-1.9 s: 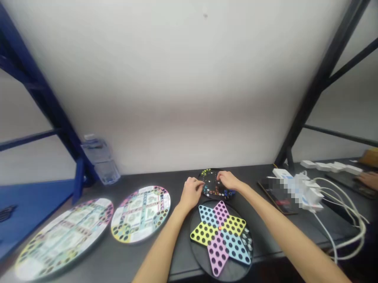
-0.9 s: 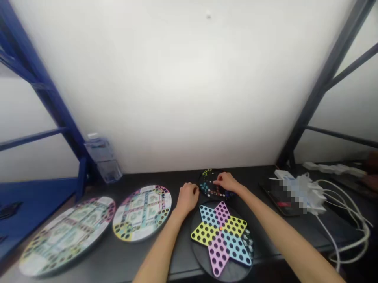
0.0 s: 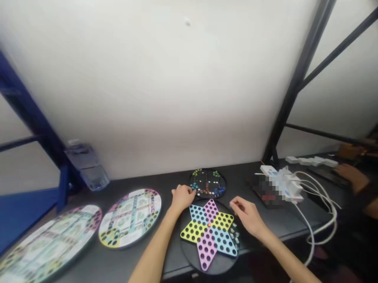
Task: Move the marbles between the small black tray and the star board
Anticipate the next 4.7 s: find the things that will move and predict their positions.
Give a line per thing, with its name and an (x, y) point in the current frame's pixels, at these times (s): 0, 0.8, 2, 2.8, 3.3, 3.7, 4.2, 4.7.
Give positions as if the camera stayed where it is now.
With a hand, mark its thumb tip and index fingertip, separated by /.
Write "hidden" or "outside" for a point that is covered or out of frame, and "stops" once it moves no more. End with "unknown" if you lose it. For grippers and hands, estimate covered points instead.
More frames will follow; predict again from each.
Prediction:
handful of pale glass marbles: (234, 233) (235, 234) (236, 226) (236, 206) (238, 225) (239, 212) (245, 203) (237, 220)
left hand: (196, 190)/(192, 199) (188, 187)/(185, 196) (181, 184)/(180, 194) stops
right hand: (231, 203)/(232, 210) (241, 234)/(238, 234) (238, 218)/(237, 219) (230, 191)/(234, 199) (242, 231)/(239, 230) (238, 215)/(238, 215) (243, 190)/(244, 197) (234, 222)/(236, 223)

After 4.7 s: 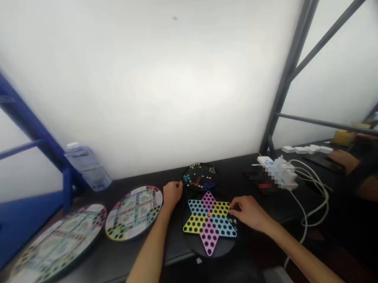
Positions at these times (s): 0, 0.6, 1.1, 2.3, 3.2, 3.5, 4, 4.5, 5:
handful of pale glass marbles: (234, 210) (241, 200) (239, 198) hidden hidden hidden hidden (235, 188) (229, 184)
right hand: (231, 211)/(233, 212) (235, 196)/(236, 197) (231, 187)/(238, 199) (233, 213)/(234, 212) (230, 197)/(237, 207) (234, 213)/(232, 216) (229, 197)/(229, 200) (230, 178)/(230, 182) (226, 196)/(231, 205)

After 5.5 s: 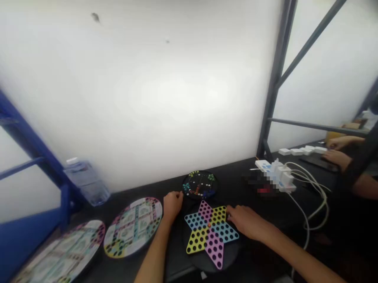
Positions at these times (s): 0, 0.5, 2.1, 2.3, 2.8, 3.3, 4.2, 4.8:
handful of pale glass marbles: (223, 187) (218, 184) hidden (206, 185) (206, 187) (209, 183) stops
right hand: (231, 217)/(230, 216) (215, 183)/(215, 185) unknown

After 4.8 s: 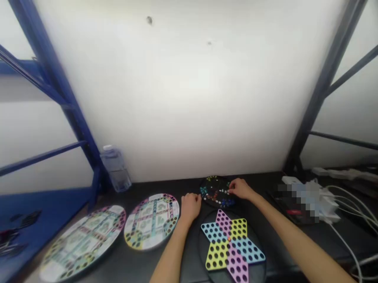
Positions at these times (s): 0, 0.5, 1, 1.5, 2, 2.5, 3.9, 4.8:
handful of pale glass marbles: (230, 189) (245, 193) (242, 194) (238, 189) (228, 193) (229, 191) hidden (233, 193)
right hand: (230, 192)/(231, 191) (240, 189)/(242, 189) (236, 187)/(240, 190) (234, 188)/(239, 190) (227, 194)/(230, 192) (228, 192)/(231, 193) unknown

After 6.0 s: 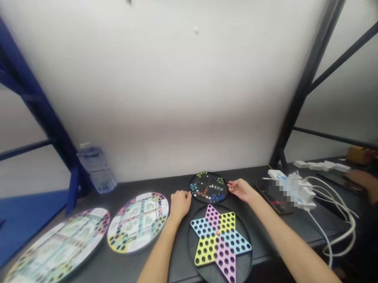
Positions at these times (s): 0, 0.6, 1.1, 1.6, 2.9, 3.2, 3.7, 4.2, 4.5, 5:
handful of pale glass marbles: (233, 187) (231, 183) (225, 182) (220, 184) (223, 181) (220, 182) (214, 187) stops
right hand: (232, 187)/(233, 181) (229, 177)/(229, 182) (224, 182)/(225, 183) (219, 185)/(222, 185) (223, 179)/(224, 178) (220, 180)/(223, 181) (217, 181)/(224, 177) (218, 184)/(223, 180) (219, 183)/(223, 180) (220, 177)/(226, 179)

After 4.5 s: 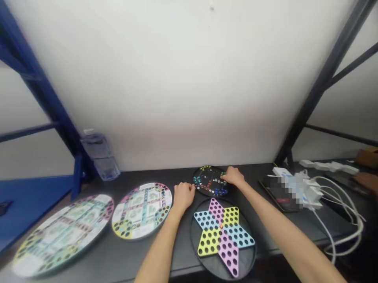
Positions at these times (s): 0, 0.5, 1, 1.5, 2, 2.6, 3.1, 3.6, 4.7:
left hand: (194, 184)/(192, 193) (194, 184)/(192, 193) (196, 189)/(193, 197) (196, 191)/(193, 199) (193, 187)/(193, 185) (196, 186)/(195, 182) (196, 187)/(195, 185) (193, 187)/(194, 185) (191, 193)/(193, 187)
right hand: (222, 177)/(227, 175) (225, 171)/(230, 173) (239, 186)/(234, 184) (243, 186)/(239, 186) (242, 186)/(239, 187) (231, 186)/(230, 183) (230, 186)/(229, 183) (229, 185)/(229, 183) (238, 185)/(236, 180)

